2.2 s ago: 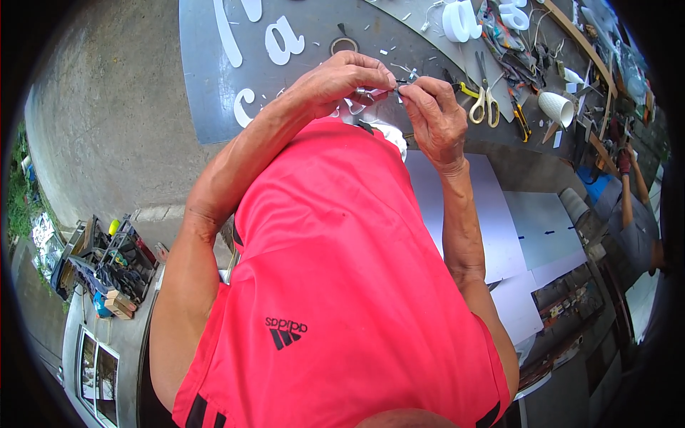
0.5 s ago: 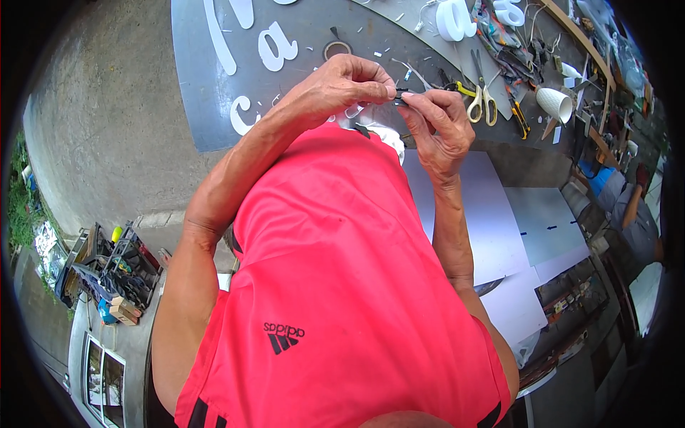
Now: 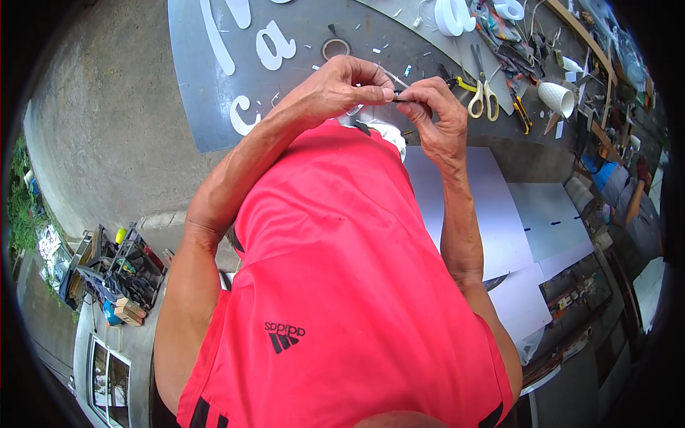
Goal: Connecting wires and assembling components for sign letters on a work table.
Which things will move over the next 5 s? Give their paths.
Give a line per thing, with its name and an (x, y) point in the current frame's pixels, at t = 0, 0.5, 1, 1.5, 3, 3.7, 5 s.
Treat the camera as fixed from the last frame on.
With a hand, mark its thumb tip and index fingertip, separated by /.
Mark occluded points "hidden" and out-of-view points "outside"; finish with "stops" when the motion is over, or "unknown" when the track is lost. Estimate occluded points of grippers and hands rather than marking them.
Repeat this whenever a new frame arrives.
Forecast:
piece of black electrical tape: (398, 95) (405, 82) (395, 66) (393, 68) (388, 96) (382, 94) (402, 91)
left hand: (392, 95)/(386, 99) (396, 86)/(391, 88) (383, 68)/(387, 72) (378, 68)/(381, 69) (385, 90)/(376, 100) (379, 79)/(371, 91) (394, 99)/(386, 97)
right hand: (398, 106)/(403, 96) (403, 98)/(418, 87) (401, 83)/(406, 77) (398, 85)/(399, 73) (393, 97)/(397, 92) (392, 96)/(390, 83) (401, 99)/(406, 93)

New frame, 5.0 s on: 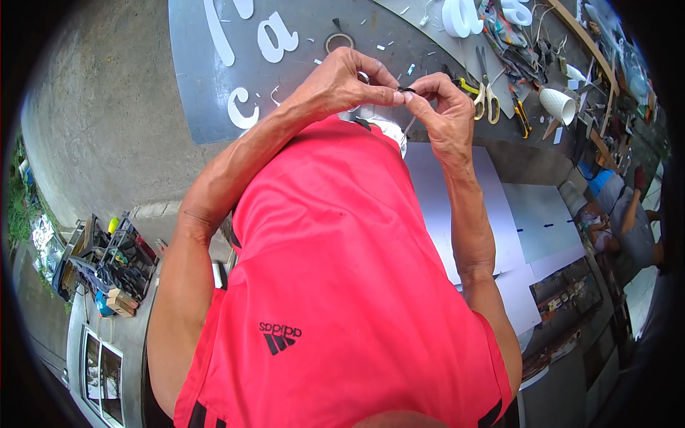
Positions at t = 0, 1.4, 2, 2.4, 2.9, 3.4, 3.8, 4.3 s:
white LED module wire string: (359, 111) (367, 99) (364, 112) (366, 101) (361, 111) (357, 105) (359, 103) (361, 99)
piece of black electrical tape: (406, 90) (397, 85) (394, 94) stops
left hand: (398, 98)/(389, 95) (388, 80)/(386, 88) (388, 91)/(379, 97) (385, 83)/(385, 93) (388, 83)/(381, 88) (396, 86)/(383, 97) (391, 85)/(383, 95) (385, 86)/(381, 96)
right hand: (404, 98)/(409, 92) (403, 98)/(403, 89) (401, 96)/(401, 89) (399, 97)/(399, 91) (400, 92)/(398, 87) (402, 91)/(404, 87) (400, 95)/(402, 88) (393, 96)/(396, 87)

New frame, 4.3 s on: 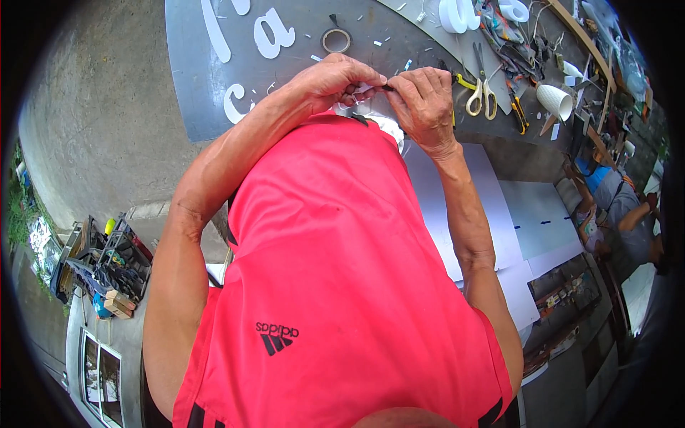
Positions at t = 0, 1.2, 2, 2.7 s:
piece of black electrical tape: (386, 87) (393, 88) (403, 55) (410, 31)
left hand: (382, 81)/(377, 91) (393, 91)/(384, 94) (387, 90)/(378, 94) (268, 54)/(273, 51)
right hand: (390, 91)/(393, 82) (394, 97)/(399, 93) (390, 95)/(395, 89) (426, 65)/(429, 57)

